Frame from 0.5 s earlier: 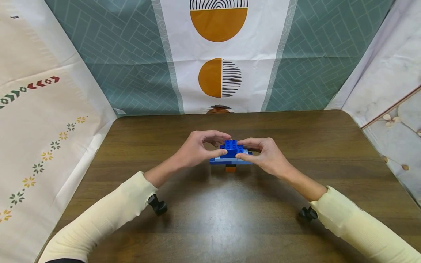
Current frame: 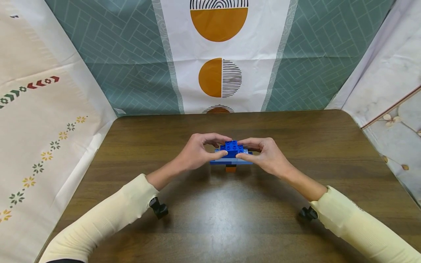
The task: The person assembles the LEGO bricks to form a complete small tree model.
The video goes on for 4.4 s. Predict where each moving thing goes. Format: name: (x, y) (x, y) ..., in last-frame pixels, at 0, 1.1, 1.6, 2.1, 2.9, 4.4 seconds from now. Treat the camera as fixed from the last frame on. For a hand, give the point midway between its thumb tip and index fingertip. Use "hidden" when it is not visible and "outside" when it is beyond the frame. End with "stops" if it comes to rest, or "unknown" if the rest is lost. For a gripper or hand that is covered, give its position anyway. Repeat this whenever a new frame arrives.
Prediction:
blue LEGO tree with orange trunk: (231, 156) (231, 156) (231, 156) (231, 156) (231, 156) (226, 144)
left hand: (227, 147) (228, 148) (228, 149) (218, 151) (211, 160) (206, 146)

